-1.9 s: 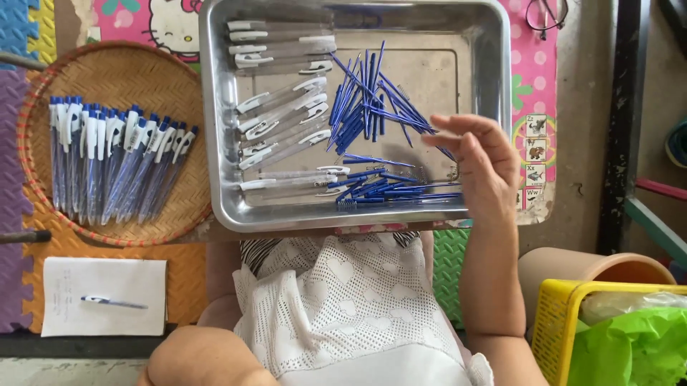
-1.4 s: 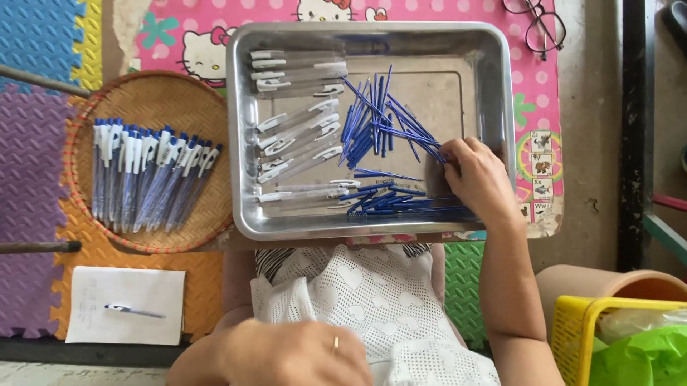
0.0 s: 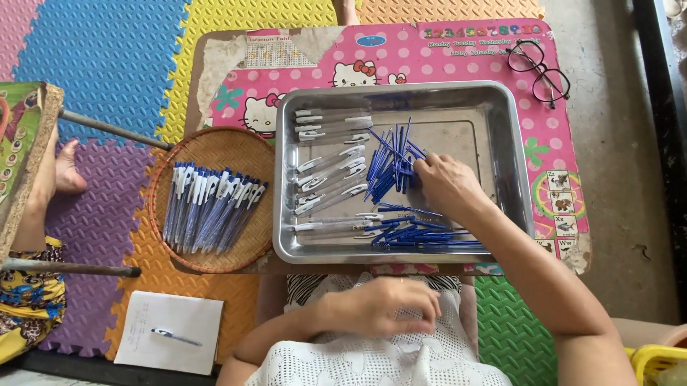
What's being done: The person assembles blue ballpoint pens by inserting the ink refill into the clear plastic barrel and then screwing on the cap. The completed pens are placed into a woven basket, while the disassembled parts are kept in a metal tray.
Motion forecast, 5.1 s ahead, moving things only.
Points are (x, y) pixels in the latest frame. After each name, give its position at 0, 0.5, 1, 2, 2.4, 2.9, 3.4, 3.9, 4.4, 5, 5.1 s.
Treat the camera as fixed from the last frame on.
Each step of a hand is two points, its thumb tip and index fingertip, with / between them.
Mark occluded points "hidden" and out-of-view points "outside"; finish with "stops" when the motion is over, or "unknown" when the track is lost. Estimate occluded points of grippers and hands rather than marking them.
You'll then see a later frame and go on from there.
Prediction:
clear pen barrel with white clip: hidden hidden hidden (331, 171) (339, 149) (344, 193) (373, 246) (388, 255) (351, 222) stops
blue ink refill: (427, 172) (437, 188) (420, 217) (432, 215) (428, 213) (444, 224) (426, 227) (411, 240) hidden hidden hidden
small metal spring: (378, 220) (366, 211) (371, 221) hidden hidden hidden hidden hidden hidden hidden hidden
left hand: (424, 333)/(425, 330) (369, 218)/(367, 207) (369, 227)/(367, 218) (333, 183)/(340, 171) (329, 181)/(335, 161) (349, 204)/(347, 181) (385, 243)/(372, 233) (376, 269)/(390, 255) (354, 238)/(360, 222) stops
right hand: (423, 182)/(420, 169) (432, 194)/(434, 185) (426, 220)/(436, 215) (451, 210)/(442, 205) (449, 212)/(441, 206) (454, 228)/(458, 224) (439, 227)/(435, 221) (421, 248)/(412, 224) (400, 217)/(398, 214) (406, 220)/(402, 215) (395, 224)/(391, 219)

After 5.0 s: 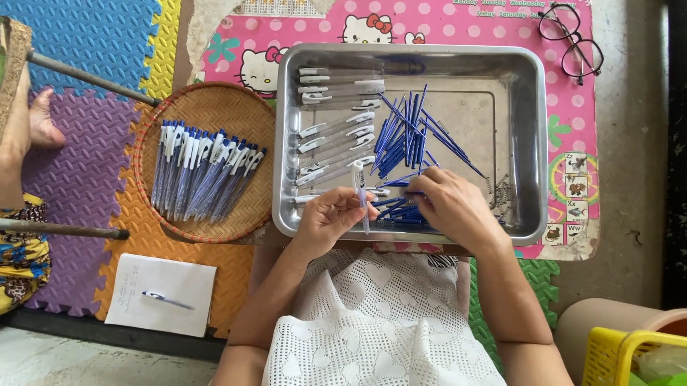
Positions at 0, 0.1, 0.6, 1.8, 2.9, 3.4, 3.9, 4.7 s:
clear pen barrel with white clip: (362, 196) (362, 196) (365, 193) (408, 228) (421, 220) (415, 235) (412, 238) (411, 199)
blue pen cap: hidden (404, 200) (411, 204) (477, 204) (454, 188) (452, 194) (449, 197) (428, 174)
left hand: (363, 211)/(371, 196) (363, 212)/(372, 196) (371, 212)/(377, 196) (393, 248)/(401, 233) (407, 247)/(412, 230) (406, 254)/(411, 238) (406, 256)/(409, 240) (402, 224)/(401, 210)
right hand: (417, 198)/(413, 192) (404, 201)/(400, 196) (417, 221)/(407, 201) (503, 201)/(484, 192) (447, 190)/(434, 194) (467, 187)/(448, 182) (459, 193)/(444, 189) (401, 202)/(404, 165)

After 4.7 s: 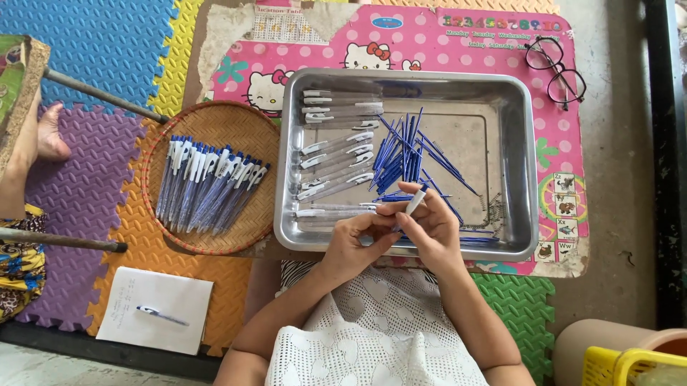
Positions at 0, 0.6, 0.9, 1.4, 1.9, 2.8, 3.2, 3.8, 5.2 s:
clear pen barrel with white clip: (408, 212) (412, 221) (417, 218) (276, 215) (182, 186) hidden hidden hidden hidden
blue ink refill: hidden hidden hidden hidden hidden hidden (389, 165) (446, 204) (501, 217)
blue pen cap: (424, 189) (440, 199) (445, 199) (293, 198) hidden hidden hidden hidden hidden
small metal spring: hidden hidden hidden hidden hidden (495, 199) (440, 198) (448, 199) (414, 191)
left hand: (400, 237)/(399, 223) (401, 233)/(400, 222) (404, 234)/(404, 222) (310, 207)/(309, 200) (202, 192)/(192, 181) (397, 200)/(388, 192) (385, 197)/(383, 183) (438, 203)/(439, 202) (405, 197)/(412, 191)
right hand: (399, 215)/(402, 180) (442, 196)/(418, 208) (415, 220)/(419, 198) (440, 214)/(429, 173) (437, 209)/(430, 178) (506, 210)/(498, 204) (442, 212)/(437, 196) (451, 213)/(444, 205) (486, 218)/(493, 208)

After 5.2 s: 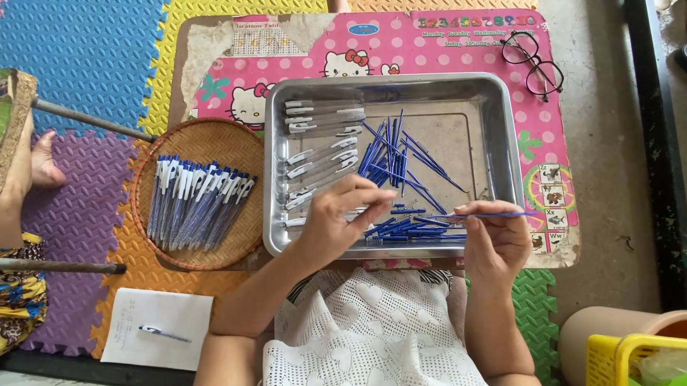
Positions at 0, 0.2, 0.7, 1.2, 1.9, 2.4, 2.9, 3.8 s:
clear pen barrel with white clip: hidden hidden hidden hidden (325, 191) (355, 217) (387, 272) (351, 216)
blue ink refill: (485, 216) (477, 226) (456, 227) (439, 208) (444, 231) (432, 229) (435, 275) hidden
small metal spring: (395, 196) (402, 212) (405, 225) hidden hidden hidden hidden hidden
left hand: (388, 203)/(393, 197) (391, 222)/(394, 212) (395, 227)/(400, 220) (366, 215)/(370, 193) (316, 189)/(311, 177) (338, 213)/(332, 206) (374, 278)/(385, 262) (355, 239)/(365, 216)
right hand: (470, 217)/(477, 207) (481, 231)/(477, 224) (460, 232)/(454, 226) (455, 211)/(448, 205) (449, 231)/(448, 227) (431, 231)/(429, 228) (425, 270)/(422, 261) (402, 214)/(395, 199)

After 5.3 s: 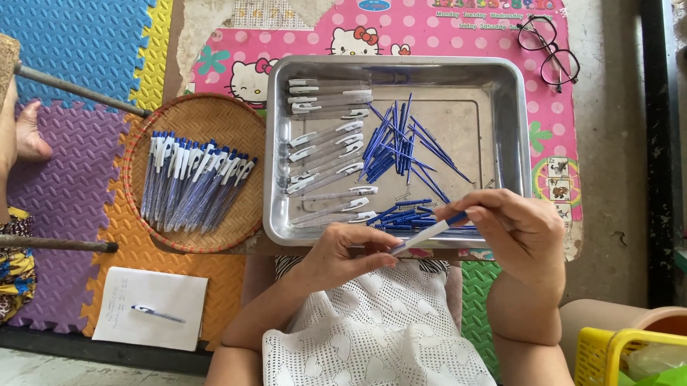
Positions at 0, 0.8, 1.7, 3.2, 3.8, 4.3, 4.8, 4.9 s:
clear pen barrel with white clip: (410, 242) (409, 232) (410, 247) (408, 243) (415, 233) (413, 226) stops
blue pen cap: (457, 219) (452, 190) (451, 206) (445, 199) (449, 204) (446, 212) (454, 204) (449, 204)
left hand: (391, 264)/(402, 243) (400, 255)/(408, 240) (400, 269)/(409, 253) (400, 266)/(408, 252) (403, 257)/(406, 240) (396, 236)/(388, 230) (393, 242)/(395, 225) (386, 242)/(393, 222)
right hand: (474, 206)/(460, 205) (466, 188)/(445, 181) (455, 208)/(441, 200) (454, 215)/(437, 199) (426, 239)/(410, 184) (445, 210)/(403, 233) (410, 230)/(412, 212) (404, 227)/(405, 204)

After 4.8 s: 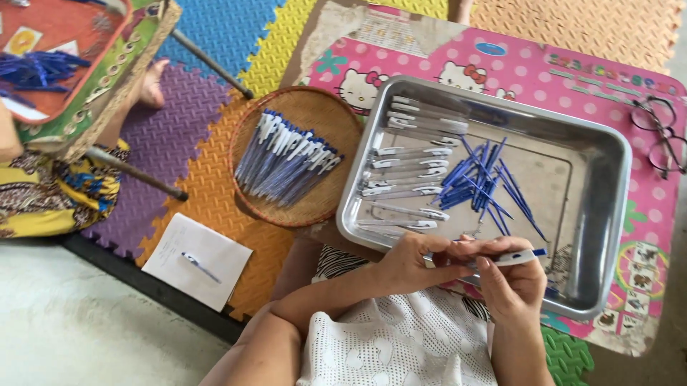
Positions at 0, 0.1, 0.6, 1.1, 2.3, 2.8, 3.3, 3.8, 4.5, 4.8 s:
clear pen barrel with white clip: (492, 261) (490, 259) (261, 152) hidden hidden hidden hidden hidden hidden hidden
clear pen barrel with white clip: (397, 223) (397, 223) (397, 223) (397, 223) (397, 223) (397, 223) (397, 223) (398, 223) (425, 238) (431, 250)
blue ink refill: hidden hidden hidden hidden (520, 207) (528, 264) (489, 255) (542, 246) (503, 259) (484, 247)
small metal spring: hidden hidden hidden hidden (439, 225) (459, 253) (455, 252) hidden hidden hidden
left hand: (464, 270)/(469, 255) (458, 268)/(468, 251) (278, 162)/(267, 149) (352, 165)/(354, 158) (435, 234)/(439, 225) (457, 261)/(457, 244) (463, 254)/(474, 240) (396, 231)/(403, 219) (419, 239)/(430, 234) (427, 257)/(440, 249)
right hand: (484, 265)/(490, 248) (480, 260)/(487, 238) (570, 253)/(585, 224) (565, 254)/(570, 233) (505, 218)/(510, 209) (530, 268)/(527, 262) (497, 259)/(493, 252) (550, 255)/(546, 244) (500, 260)/(501, 254) (471, 256)/(508, 227)

